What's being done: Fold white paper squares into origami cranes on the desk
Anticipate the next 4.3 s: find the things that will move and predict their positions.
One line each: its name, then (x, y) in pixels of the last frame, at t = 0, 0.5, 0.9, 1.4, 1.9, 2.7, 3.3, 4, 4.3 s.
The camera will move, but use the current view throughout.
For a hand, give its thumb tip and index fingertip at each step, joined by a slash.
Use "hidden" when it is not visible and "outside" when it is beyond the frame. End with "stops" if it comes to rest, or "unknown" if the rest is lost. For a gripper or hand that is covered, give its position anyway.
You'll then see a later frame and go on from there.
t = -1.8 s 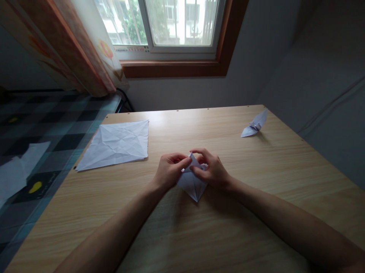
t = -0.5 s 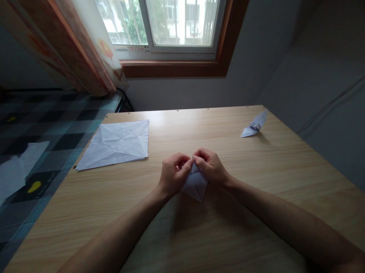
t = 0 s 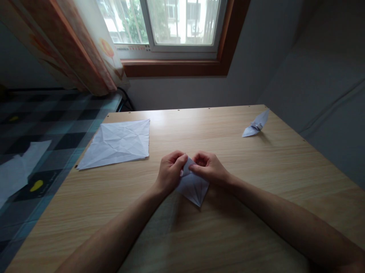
partly folded white origami paper: (193, 184) (194, 184) (194, 185) (197, 182) (195, 176) (196, 174) (196, 171) (198, 157) (198, 159)
left hand: (187, 157)/(186, 165) (189, 156)/(186, 159) (186, 155)/(186, 161) (193, 169)/(192, 173) (193, 180)/(191, 172) (194, 184)/(187, 165) (190, 173)/(189, 158) (176, 158)/(185, 157) (188, 166)/(191, 165)
right hand: (189, 168)/(195, 167) (188, 166)/(194, 168) (189, 165)/(194, 168) (208, 176)/(201, 184) (193, 198)/(200, 190) (199, 172)/(201, 155) (201, 164)/(204, 162) (197, 171)/(198, 173) (194, 168)/(191, 161)

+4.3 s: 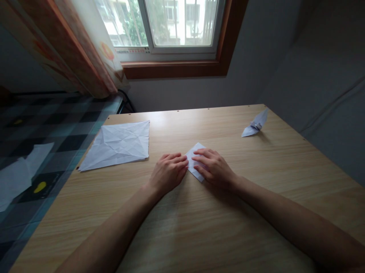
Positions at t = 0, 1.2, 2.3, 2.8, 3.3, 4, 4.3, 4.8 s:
partly folded white origami paper: (197, 160) (198, 160) (198, 158) (195, 156) (192, 154) (191, 157) (193, 158) (191, 155)
left hand: (187, 167)/(190, 165) (198, 183)/(190, 152) (195, 178)/(189, 151) (194, 176)/(198, 171) (187, 171)/(188, 169) (186, 178)/(190, 186) (187, 179)/(191, 187) (183, 165)/(181, 172)
right hand: (194, 169)/(190, 162) (207, 152)/(207, 144) (202, 163)/(198, 158) (197, 168)/(191, 160) (195, 169)/(191, 170) (195, 167)/(192, 169) (195, 167)/(193, 170) (204, 168)/(197, 167)

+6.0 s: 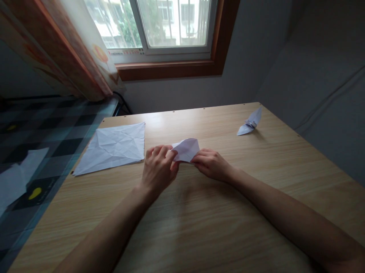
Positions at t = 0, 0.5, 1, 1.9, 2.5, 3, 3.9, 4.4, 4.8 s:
left hand: (177, 160)/(177, 156) (175, 161)/(173, 163) (181, 159)/(179, 152) (168, 148)/(174, 149) (175, 143)/(171, 144) (180, 144)/(176, 124) (180, 152)/(172, 156) (183, 170)/(186, 159) (184, 176)/(188, 160)
right hand: (195, 164)/(192, 166) (197, 165)/(192, 167) (195, 167)/(193, 171) (196, 168)/(195, 173) (196, 168)/(194, 172) (196, 168)/(194, 172) (193, 171)/(188, 170) (197, 160)/(204, 164) (197, 165)/(193, 165)

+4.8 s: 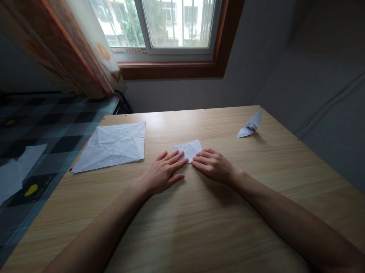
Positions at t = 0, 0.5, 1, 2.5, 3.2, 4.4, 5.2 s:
partly folded white origami paper: (189, 152) (189, 154) (191, 158) (186, 162) (188, 157) (190, 156) (186, 158)
left hand: (184, 176)/(188, 160) (183, 172)/(185, 165) (182, 160)/(182, 151) (180, 152)/(186, 149) (184, 178)/(188, 165) (187, 178)/(187, 172) (179, 171)/(182, 173)
right hand: (197, 166)/(193, 166) (197, 167)/(192, 164) (198, 180)/(202, 183) (197, 164)/(194, 164) (201, 158)/(197, 159) (202, 151)/(200, 145) (198, 169)/(191, 164)

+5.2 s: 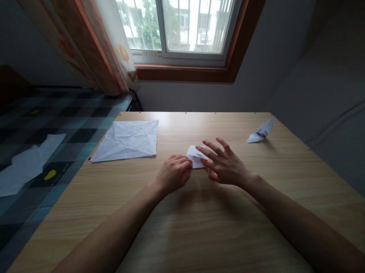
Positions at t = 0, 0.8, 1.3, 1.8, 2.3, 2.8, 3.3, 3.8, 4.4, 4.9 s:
partly folded white origami paper: (197, 157) (193, 154) (192, 152) (193, 154) (196, 164) (195, 166) (195, 170) (195, 170) (196, 171) (196, 173)
left hand: (189, 169)/(191, 171) (188, 172)/(195, 172) (192, 172)/(194, 168) (194, 175)/(195, 173) (191, 166)/(194, 163) (187, 160)/(185, 164) (188, 157)/(187, 168) (195, 179)/(188, 170) (194, 178)/(196, 158) (196, 182)/(196, 158)
right hand: (208, 169)/(202, 163) (199, 157)/(198, 156) (203, 154)/(204, 152) (200, 150)/(199, 149) (201, 158)/(197, 160) (201, 159)/(200, 158) (205, 160)/(200, 161) (196, 179)/(200, 169) (197, 202)/(198, 164) (195, 204)/(198, 167)

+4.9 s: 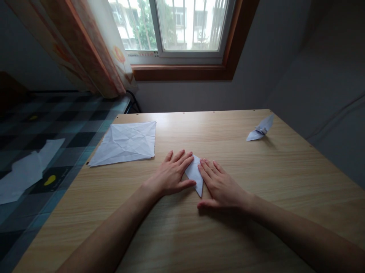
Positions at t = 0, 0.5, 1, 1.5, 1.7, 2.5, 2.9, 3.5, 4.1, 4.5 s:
left hand: (195, 183)/(195, 159) (189, 174)/(190, 165) (188, 172)/(186, 173) (186, 166)/(182, 167) (187, 165)/(188, 166) (186, 164)/(184, 163) (186, 163)/(186, 165) (183, 167)/(188, 168) (189, 167)/(188, 169) (188, 167)/(190, 160)
right hand: (195, 206)/(197, 167) (210, 168)/(199, 161) (206, 171)/(203, 172) (203, 163)/(208, 164) (202, 164)/(207, 164) (204, 163)/(204, 164) (211, 161)/(203, 159) (213, 162)/(209, 167) (206, 162)/(202, 158) (204, 164)/(204, 157)

